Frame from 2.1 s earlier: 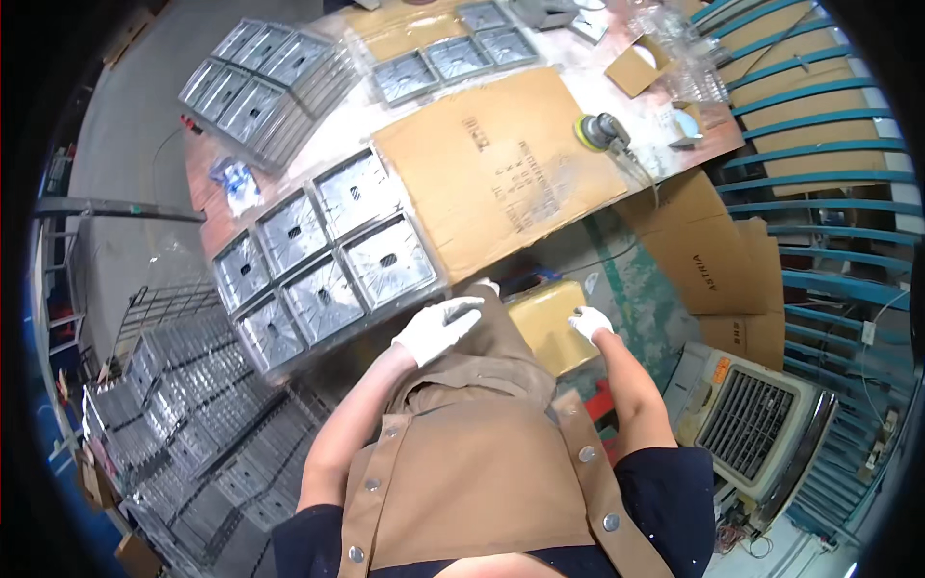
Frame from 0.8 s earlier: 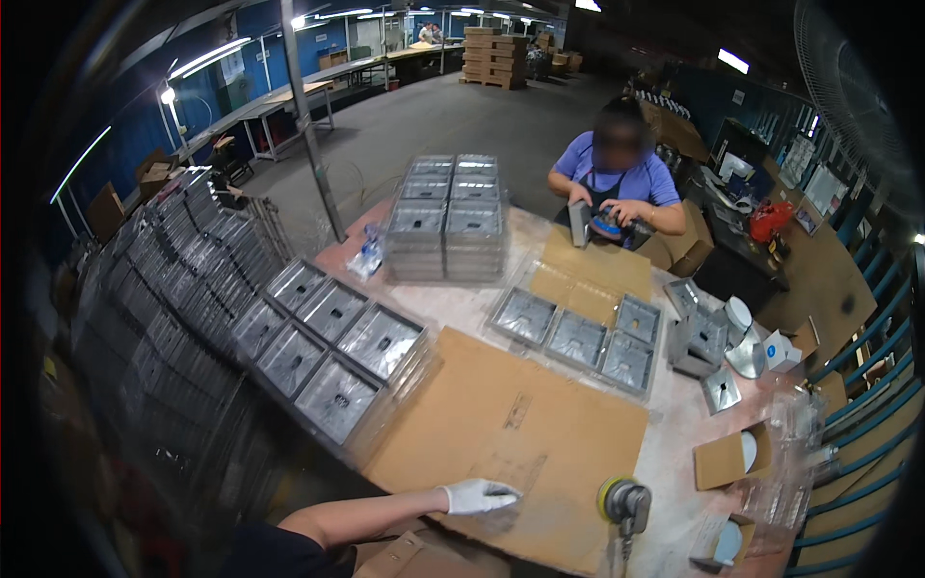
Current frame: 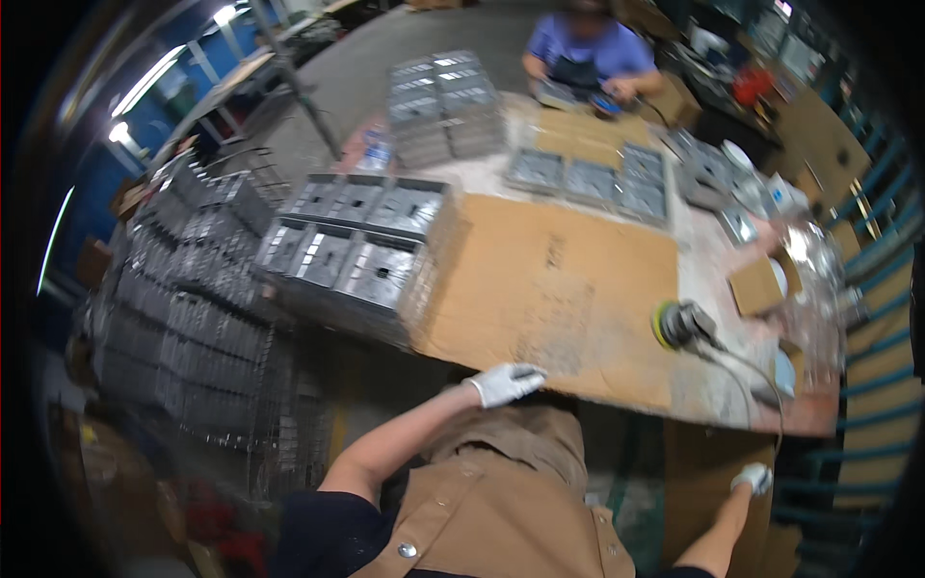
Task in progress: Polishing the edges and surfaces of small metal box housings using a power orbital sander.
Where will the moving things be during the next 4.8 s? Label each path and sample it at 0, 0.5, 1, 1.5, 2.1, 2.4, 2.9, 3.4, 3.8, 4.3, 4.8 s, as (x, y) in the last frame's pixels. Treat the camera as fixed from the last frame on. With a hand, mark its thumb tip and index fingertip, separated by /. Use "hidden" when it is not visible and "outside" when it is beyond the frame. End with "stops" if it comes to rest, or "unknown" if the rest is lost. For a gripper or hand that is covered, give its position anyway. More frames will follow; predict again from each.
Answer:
left hand: (541, 382)/(542, 378) (541, 370)/(540, 363) (384, 405)/(393, 416) (427, 360)/(423, 365) (413, 411)/(415, 423) (396, 410)/(396, 420) (400, 409)/(399, 417) (428, 393)/(427, 397) (425, 378)/(424, 390) (371, 351)/(370, 354) (423, 306)/(425, 300)
right hand: (749, 488)/(751, 494) (611, 453)/(621, 445) (579, 412)/(589, 407) (609, 447)/(617, 442) (579, 364)/(581, 367) (589, 331)/(591, 336) (604, 343)/(607, 348) (635, 391)/(643, 397) (594, 433)/(610, 442) (481, 217)/(463, 175) (874, 277)/(880, 132)

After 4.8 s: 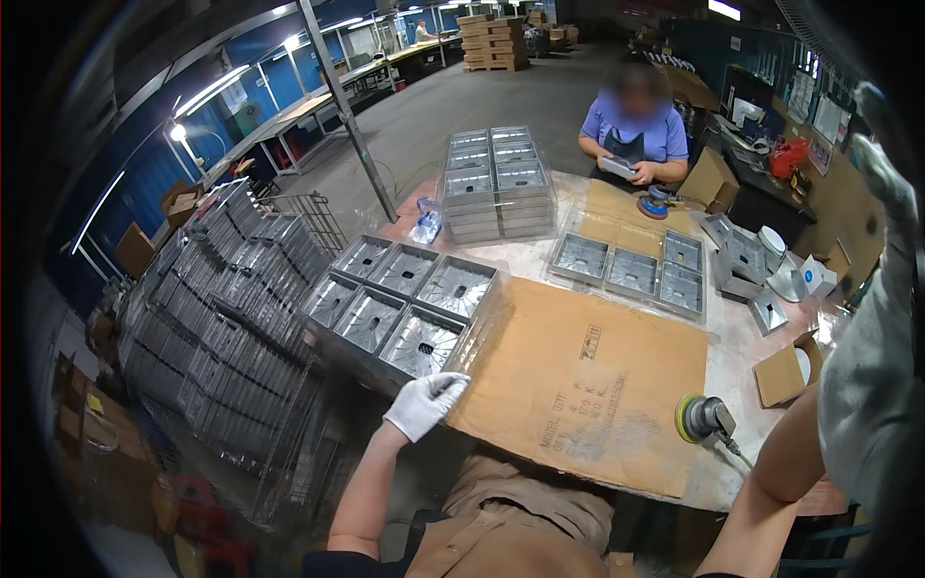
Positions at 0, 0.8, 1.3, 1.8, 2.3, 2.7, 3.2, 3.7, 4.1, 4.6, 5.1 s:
square metal box housing: (423, 345) (423, 345) (423, 345) (423, 345) (423, 345) (423, 345) (423, 345) (415, 341) (479, 333) (572, 414) (589, 415)
orbital sander with yellow pad: (704, 419) (704, 419) (704, 419) (704, 419) (704, 419) (704, 419) (704, 419) (704, 419) (701, 417) (712, 432) (672, 443)
left hand: (462, 386)/(463, 380) (430, 359)/(431, 350) (453, 351)/(449, 349) (422, 383)/(418, 378) (448, 320)/(435, 323) (444, 311)/(440, 328) (408, 322)/(395, 318) (393, 305)/(388, 298) (438, 300)/(427, 278) (552, 395)/(545, 375) (568, 407)/(567, 373)
right hand: (869, 409)/(903, 249) (612, 374)/(636, 321) (575, 441)/(581, 423) (561, 439)/(564, 423) (551, 441)/(553, 428) (549, 445)/(548, 433) (567, 453)/(570, 441) (558, 447)/(559, 435) (708, 430)/(722, 390) (718, 428)/(718, 421) (667, 446)/(692, 418)

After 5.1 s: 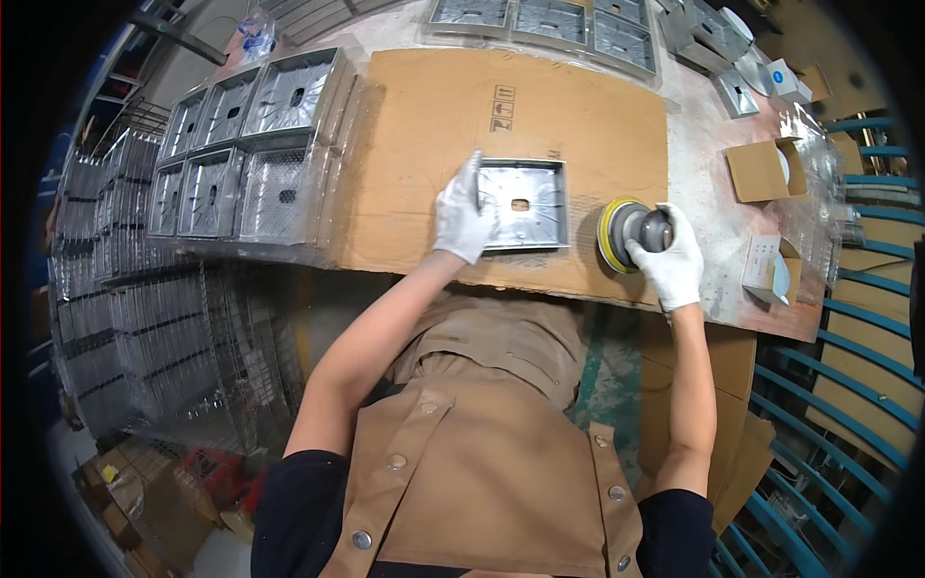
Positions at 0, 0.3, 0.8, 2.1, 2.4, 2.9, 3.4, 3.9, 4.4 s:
square metal box housing: (519, 205) (530, 211) (531, 209) (540, 207) (539, 209) (541, 213) stops
orbital sander with yellow pad: (636, 234) (616, 229) (555, 257) (611, 263) (568, 268) (634, 181) (559, 173) (627, 268) (628, 216)
left hand: (488, 199)/(476, 154) (503, 203)/(496, 157) (496, 186)/(499, 164) (515, 248)/(521, 242) (526, 258)/(519, 245) (533, 267)/(521, 241) (534, 268)/(525, 237) (535, 254)/(516, 241) (560, 276)/(563, 256)
right hand: (633, 242)/(662, 206) (611, 234)/(635, 199) (554, 277)/(557, 228) (612, 284)/(620, 241) (586, 301)/(560, 258) (633, 187)/(648, 148) (562, 172)/(563, 136) (626, 278)/(646, 230) (623, 227)/(652, 175)

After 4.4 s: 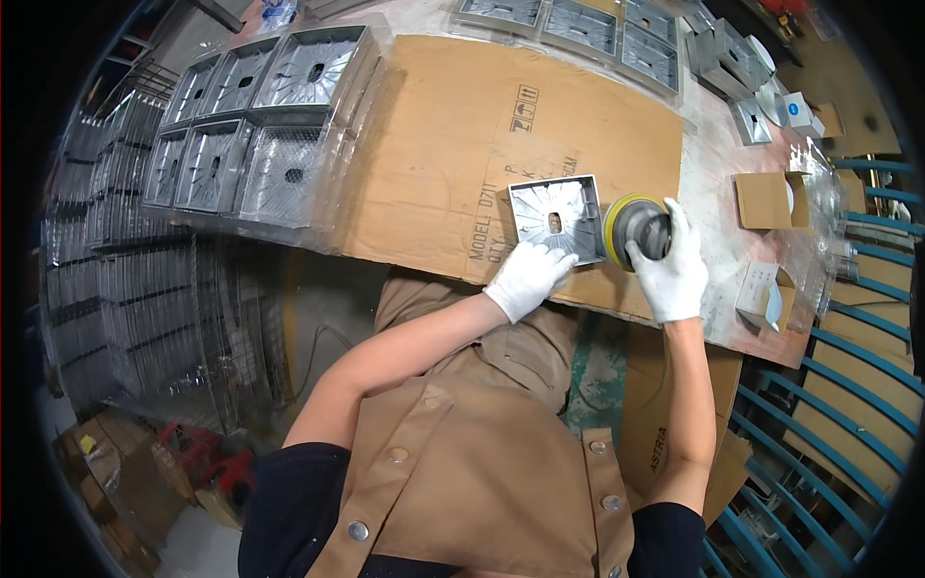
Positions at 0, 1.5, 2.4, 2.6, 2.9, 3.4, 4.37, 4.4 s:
square metal box housing: (555, 223) (565, 227) (569, 243) (560, 244) hidden hidden (580, 251) (576, 250)
orbital sander with yellow pad: (640, 233) (644, 238) (665, 242) (647, 248) (549, 236) (544, 238) (664, 272) (646, 275)
left hand: (565, 283)/(570, 264) (576, 270)/(565, 258) (514, 177)/(522, 215) (514, 183)/(518, 218) (532, 188)/(535, 219) (540, 214)/(545, 216) (530, 196)/(533, 227) (530, 196)/(533, 228)
right hand: (634, 243)/(669, 196) (638, 240)/(672, 214) (663, 245)/(696, 219) (646, 261)/(678, 209) (558, 264)/(556, 206) (550, 263)/(551, 219) (661, 285)/(685, 230) (644, 291)/(664, 232)

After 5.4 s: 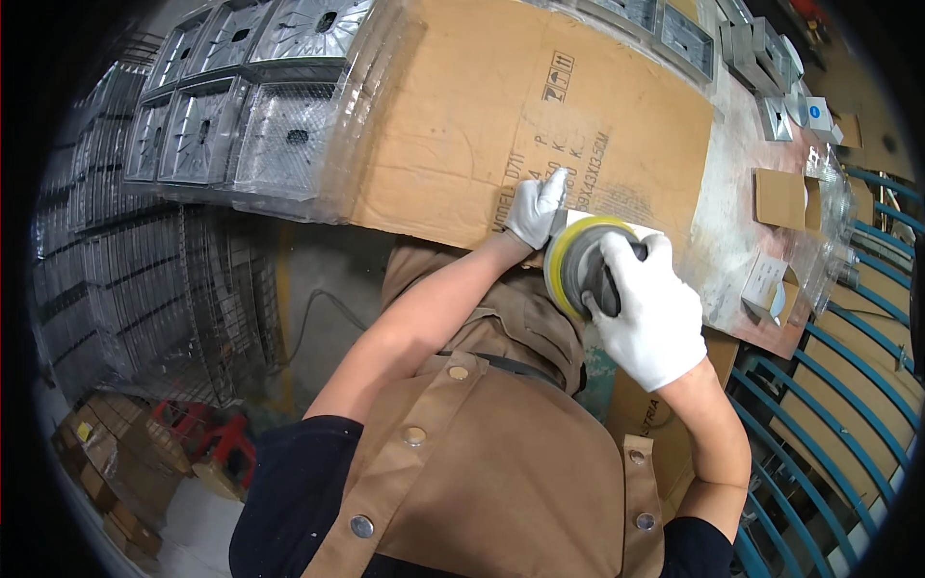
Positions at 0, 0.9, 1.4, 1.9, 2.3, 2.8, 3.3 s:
square metal box housing: (581, 221) (573, 219) (574, 225) (575, 229) (603, 234) (582, 227) (588, 233)
orbital sander with yellow pad: (594, 269) (594, 266) (593, 253) (637, 242) (711, 280) (663, 259) (664, 259)
left hand: (560, 170)/(559, 205) (563, 174)/(558, 206) (561, 173)/(560, 205) (558, 169)/(557, 204) (558, 171)/(555, 203) (551, 177)/(563, 169) (556, 171)/(559, 200)
right hand: (607, 300)/(607, 242) (598, 293)/(603, 241) (601, 287)/(603, 232) (638, 265)/(652, 218) (705, 282)/(750, 241) (666, 279)/(670, 230) (660, 285)/(670, 237)

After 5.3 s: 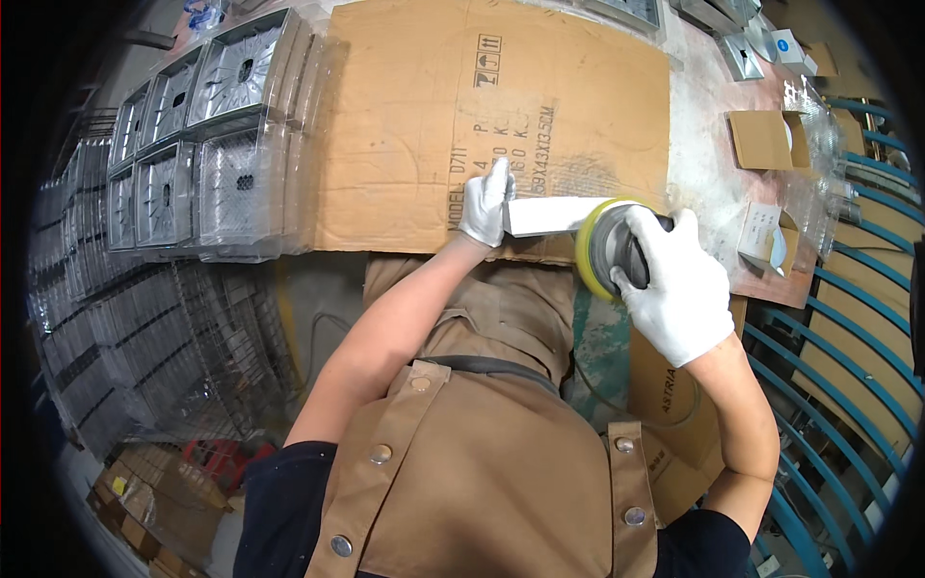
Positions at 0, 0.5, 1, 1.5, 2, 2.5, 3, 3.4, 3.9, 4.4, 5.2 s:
square metal box housing: hidden (547, 215) (551, 216) (561, 214) (547, 215) (561, 214) (558, 216) (544, 216) (558, 213) (552, 209) (586, 211)
orbital sander with yellow pad: (622, 251) (607, 242) (612, 248) (625, 253) (610, 227) (639, 213) (628, 215) (608, 207) (654, 221) (626, 214) (633, 210)
right hand: (628, 269)/(627, 218) (624, 265)/(620, 215) (627, 271)/(624, 221) (633, 274)/(637, 223) (617, 243)/(624, 199) (636, 225)/(651, 179) (624, 226)/(641, 167) (614, 208)/(627, 162) (649, 225)/(689, 195) (603, 237)/(636, 180) (630, 221)/(658, 184)

